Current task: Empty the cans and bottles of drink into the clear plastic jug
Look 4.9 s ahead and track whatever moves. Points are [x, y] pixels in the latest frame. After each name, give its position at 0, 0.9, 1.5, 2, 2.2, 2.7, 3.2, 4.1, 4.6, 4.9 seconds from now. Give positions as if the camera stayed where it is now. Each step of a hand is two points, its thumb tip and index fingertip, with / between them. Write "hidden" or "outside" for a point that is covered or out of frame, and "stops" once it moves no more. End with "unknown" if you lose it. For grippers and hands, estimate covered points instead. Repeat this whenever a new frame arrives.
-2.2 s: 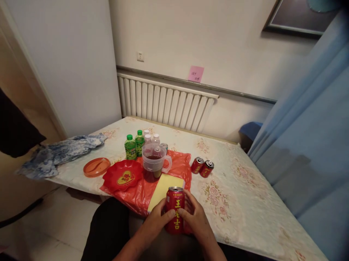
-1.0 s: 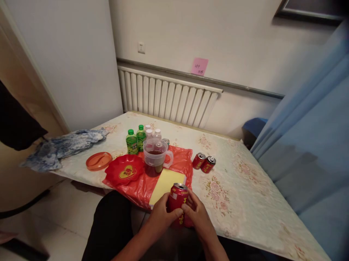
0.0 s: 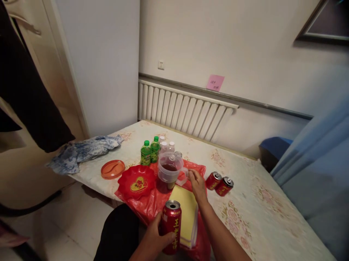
red drink can with yellow characters: [171, 226] [157, 221] [173, 224] [181, 227] [181, 228] [181, 231] stops
clear plastic jug: [170, 172] [181, 169] [220, 225] [228, 239] [226, 240] [224, 242] [223, 243] [220, 240] stops
left hand: [176, 234]/[172, 211] [161, 232]/[157, 206] [174, 241]/[169, 208] [178, 243]/[177, 211] [179, 245]/[177, 213] [181, 247]/[178, 214] [182, 248]/[179, 216] stops
right hand: [190, 172]/[187, 172] [200, 160]/[201, 172] [243, 204]/[256, 226] [250, 219]/[268, 240] [247, 222]/[268, 241] [245, 225]/[266, 241] [243, 225]/[263, 241] [237, 223]/[257, 238] stops

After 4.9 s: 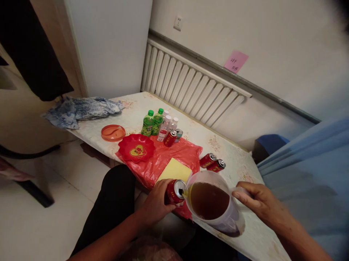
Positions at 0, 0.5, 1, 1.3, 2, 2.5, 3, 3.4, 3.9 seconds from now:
left hand: [174, 204]/[175, 181] [174, 204]/[176, 181] [171, 206]/[175, 182] [171, 206]/[174, 183] [169, 207]/[174, 183] stops
right hand: [231, 191]/[246, 203] [230, 192]/[246, 203] [229, 191]/[245, 203] [228, 192]/[245, 204] [226, 192]/[244, 202] [226, 191]/[243, 202] [225, 192]/[243, 202] [224, 192]/[241, 202] [222, 190]/[237, 202]

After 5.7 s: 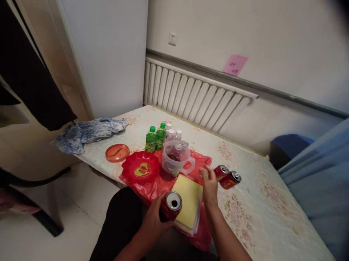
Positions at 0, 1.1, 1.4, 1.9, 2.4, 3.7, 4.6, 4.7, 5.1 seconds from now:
red drink can with yellow characters: [171, 207] [225, 225] [243, 216] [250, 193] [246, 185] [243, 184] stops
teal drink can: [184, 145] [184, 145] [184, 145] [184, 145] [184, 145] [184, 145] [184, 145] [184, 145] [189, 152]
left hand: [171, 221]/[168, 194] [195, 216]/[195, 203] [186, 194]/[188, 193] [183, 192]/[184, 189] [182, 192]/[183, 188] stops
right hand: [204, 174]/[205, 168] [221, 229]/[225, 211] [240, 216]/[246, 207] [247, 191]/[254, 189] [241, 184]/[249, 183] [238, 191]/[244, 186] [225, 187]/[221, 187] [218, 180]/[214, 179] unknown

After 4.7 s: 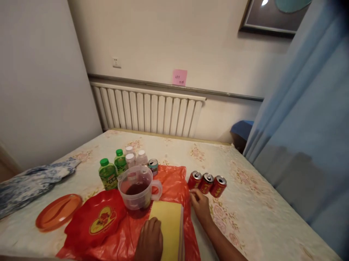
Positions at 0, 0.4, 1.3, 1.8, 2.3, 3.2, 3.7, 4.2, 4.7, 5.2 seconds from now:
teal drink can: [153, 167] [160, 173] [176, 190] [177, 234] [172, 252] [111, 189] [120, 188] [122, 188] stops

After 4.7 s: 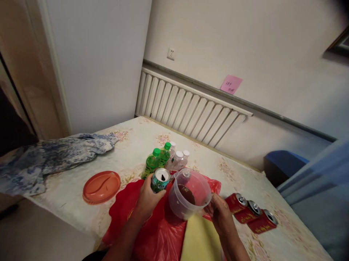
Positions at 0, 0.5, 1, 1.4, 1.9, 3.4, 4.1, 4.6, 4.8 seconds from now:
clear plastic jug: [188, 196] [194, 193] [202, 203] [199, 203] [199, 202] stops
teal drink can: [160, 181] [160, 181] [166, 185] [165, 185] [166, 186] [167, 188] stops
left hand: [163, 189]/[156, 174] [162, 189]/[157, 174] [164, 196]/[164, 177] [164, 197]/[163, 178] [164, 196]/[164, 178] [164, 199]/[165, 178] stops
right hand: [213, 194]/[212, 209] [221, 187]/[225, 203] [224, 183]/[234, 202] [216, 181]/[228, 195] [211, 179]/[224, 190] [205, 176]/[220, 185] stops

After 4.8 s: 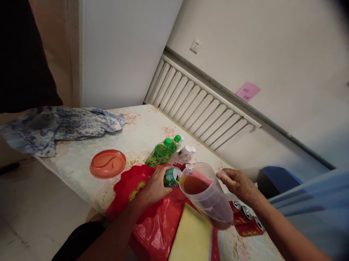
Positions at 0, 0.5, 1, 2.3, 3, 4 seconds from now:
clear plastic jug: [205, 194] [205, 194] [205, 194] hidden [215, 184] [215, 183]
teal drink can: [172, 178] [172, 177] [173, 178] [173, 176] [185, 195] [213, 225]
left hand: [168, 187]/[172, 169] [169, 187]/[172, 169] [169, 188]/[172, 169] [169, 186]/[172, 168] [183, 208]/[186, 186] [205, 235]/[211, 210]

